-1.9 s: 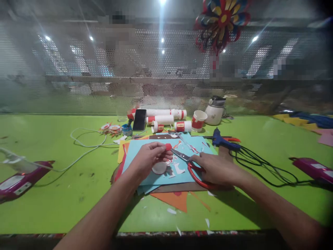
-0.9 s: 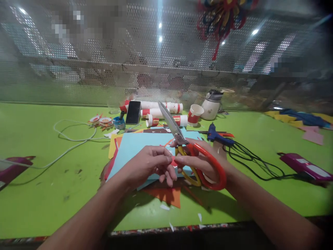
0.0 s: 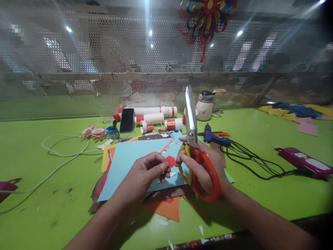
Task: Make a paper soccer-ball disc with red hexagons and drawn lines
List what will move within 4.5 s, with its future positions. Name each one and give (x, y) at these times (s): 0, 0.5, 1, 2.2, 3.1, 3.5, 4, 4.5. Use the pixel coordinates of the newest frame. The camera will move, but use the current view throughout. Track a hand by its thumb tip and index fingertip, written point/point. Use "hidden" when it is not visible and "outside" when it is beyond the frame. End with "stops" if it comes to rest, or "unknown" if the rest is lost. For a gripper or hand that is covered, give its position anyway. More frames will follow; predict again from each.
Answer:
large scissors with red and yellow handles: (194, 144) (189, 148) (188, 149) (172, 169) (173, 171) stops
small red paper hexagon with white back: (170, 161) (172, 164) (171, 166) (144, 144) (143, 145) stops
left hand: (170, 164)/(168, 169) (174, 166)/(169, 173) (164, 155)/(172, 168) (144, 144)/(145, 148) stops
right hand: (182, 155)/(179, 142) (178, 162)/(175, 147) (178, 163)/(174, 148) (173, 184)/(161, 173) (174, 187)/(162, 171) (174, 188)/(163, 169) (174, 188)/(164, 171) (177, 186)/(164, 175)

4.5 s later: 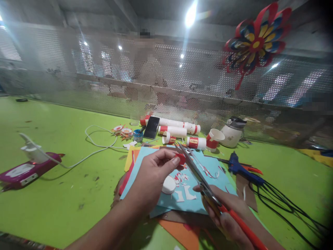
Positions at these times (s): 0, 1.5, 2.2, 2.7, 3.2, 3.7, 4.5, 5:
large scissors with red and yellow handles: (210, 195) (210, 195) (209, 196) (210, 196) (213, 179) (221, 178) (214, 196) (210, 194)
small red paper hexagon with white back: (181, 158) (180, 160) (180, 160) (180, 161) (184, 164) (192, 174) (190, 168) (190, 168)
left hand: (183, 158)/(182, 163) (182, 160)/(181, 164) (182, 160)/(179, 165) (182, 160)/(180, 165) (186, 161)/(184, 167) (194, 171)/(191, 178) (192, 167)/(191, 172) (190, 168)/(189, 172)
right hand: (218, 214)/(194, 195) (216, 218)/(196, 195) (215, 217)/(194, 201) (215, 215)/(196, 203) (212, 183)/(214, 202) (212, 188)/(205, 175) (218, 219)/(195, 191) (215, 216)/(194, 189)

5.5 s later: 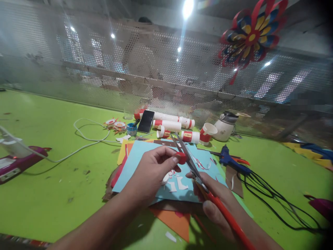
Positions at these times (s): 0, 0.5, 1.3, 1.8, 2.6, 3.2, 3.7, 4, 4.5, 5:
large scissors with red and yellow handles: (200, 183) (200, 183) (201, 184) (203, 178) (215, 168) (213, 171) (221, 171) stops
small red paper hexagon with white back: (181, 158) (180, 158) (181, 158) (180, 158) (188, 169) (196, 187) (197, 176) (197, 179) (198, 180) (197, 177)
left hand: (182, 158)/(180, 162) (182, 158)/(181, 161) (181, 158)/(180, 161) (183, 155)/(181, 161) (191, 166)/(188, 173) (201, 181)/(198, 191) (202, 181)/(199, 188) (203, 184)/(196, 188) (203, 183)/(195, 188) (203, 179)/(198, 182)
right hand: (202, 202)/(185, 180) (201, 201)/(188, 185) (201, 199)/(189, 187) (199, 181)/(190, 177) (205, 175)/(200, 164) (201, 182)/(196, 164) (205, 177)/(204, 161) (207, 178)/(206, 160) (205, 176)/(203, 161) (204, 175)/(205, 161)

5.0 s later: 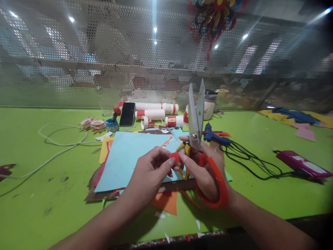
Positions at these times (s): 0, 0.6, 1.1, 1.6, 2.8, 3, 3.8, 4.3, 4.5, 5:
large scissors with red and yellow handles: (196, 146) (198, 147) (195, 144) (196, 146) (188, 147) (186, 146) (173, 164) stops
small red paper hexagon with white back: (175, 158) (175, 156) (174, 157) (174, 158) (174, 166) (172, 165) (151, 137) (155, 138) (154, 138) (152, 139)
left hand: (180, 159)/(176, 162) (178, 160)/(177, 158) (175, 158)/(180, 153) (177, 156)/(175, 161) (176, 162)/(174, 168) (177, 164)/(170, 171) (152, 136)/(153, 137) (156, 137)/(158, 139) stops
right hand: (181, 154)/(181, 141) (182, 155)/(182, 140) (180, 154)/(179, 140) (181, 156)/(180, 141) (178, 162)/(173, 146) (177, 159)/(173, 145) (170, 173)/(165, 173) (171, 178)/(164, 168) stops

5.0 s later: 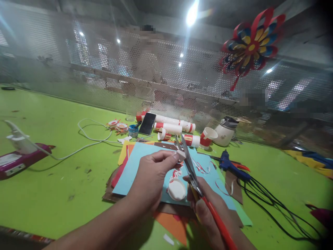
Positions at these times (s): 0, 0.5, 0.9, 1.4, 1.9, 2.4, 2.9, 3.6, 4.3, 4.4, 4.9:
large scissors with red and yellow handles: (196, 187) (196, 187) (196, 187) (196, 188) (196, 188) (196, 187) (195, 182) (218, 169) (215, 172) (214, 171) (218, 169)
small red paper hexagon with white back: (180, 156) (180, 156) (180, 156) (179, 156) (179, 157) (178, 156) (177, 155) (192, 180) (196, 185) (196, 185) (193, 180)
left hand: (183, 154)/(183, 158) (181, 155)/(183, 160) (182, 154)/(183, 158) (181, 155)/(182, 159) (181, 155)/(183, 160) (181, 155)/(182, 160) (180, 155)/(179, 159) (192, 178)/(192, 184) (192, 172)/(197, 188) (195, 182)/(197, 191) (194, 180)/(190, 188)
right hand: (195, 198)/(182, 187) (196, 197)/(182, 186) (195, 197)/(182, 188) (194, 196)/(182, 187) (195, 195)/(183, 187) (195, 196)/(183, 190) (192, 185)/(185, 185) (206, 176)/(202, 164) (201, 179)/(198, 165) (200, 180)/(197, 165) (206, 174)/(202, 164)

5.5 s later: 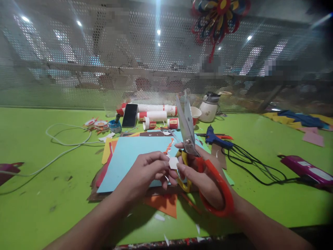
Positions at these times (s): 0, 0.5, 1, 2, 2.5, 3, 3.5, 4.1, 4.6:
large scissors with red and yellow handles: (191, 151) (190, 150) (192, 150) (193, 150) (196, 149) (195, 151) (198, 147) stops
left hand: (172, 163)/(172, 167) (172, 158)/(174, 166) (177, 165)/(175, 169) (176, 171)/(174, 173) (178, 176)/(175, 173) (179, 166)/(173, 172) (177, 167)/(171, 169) (171, 160)/(173, 168) (171, 175)/(174, 171)
right hand: (179, 163)/(175, 148) (178, 164)/(173, 149) (179, 162)/(177, 147) (181, 162)/(178, 147) (182, 159)/(180, 146) (181, 161)/(179, 145) (185, 156)/(183, 143) stops

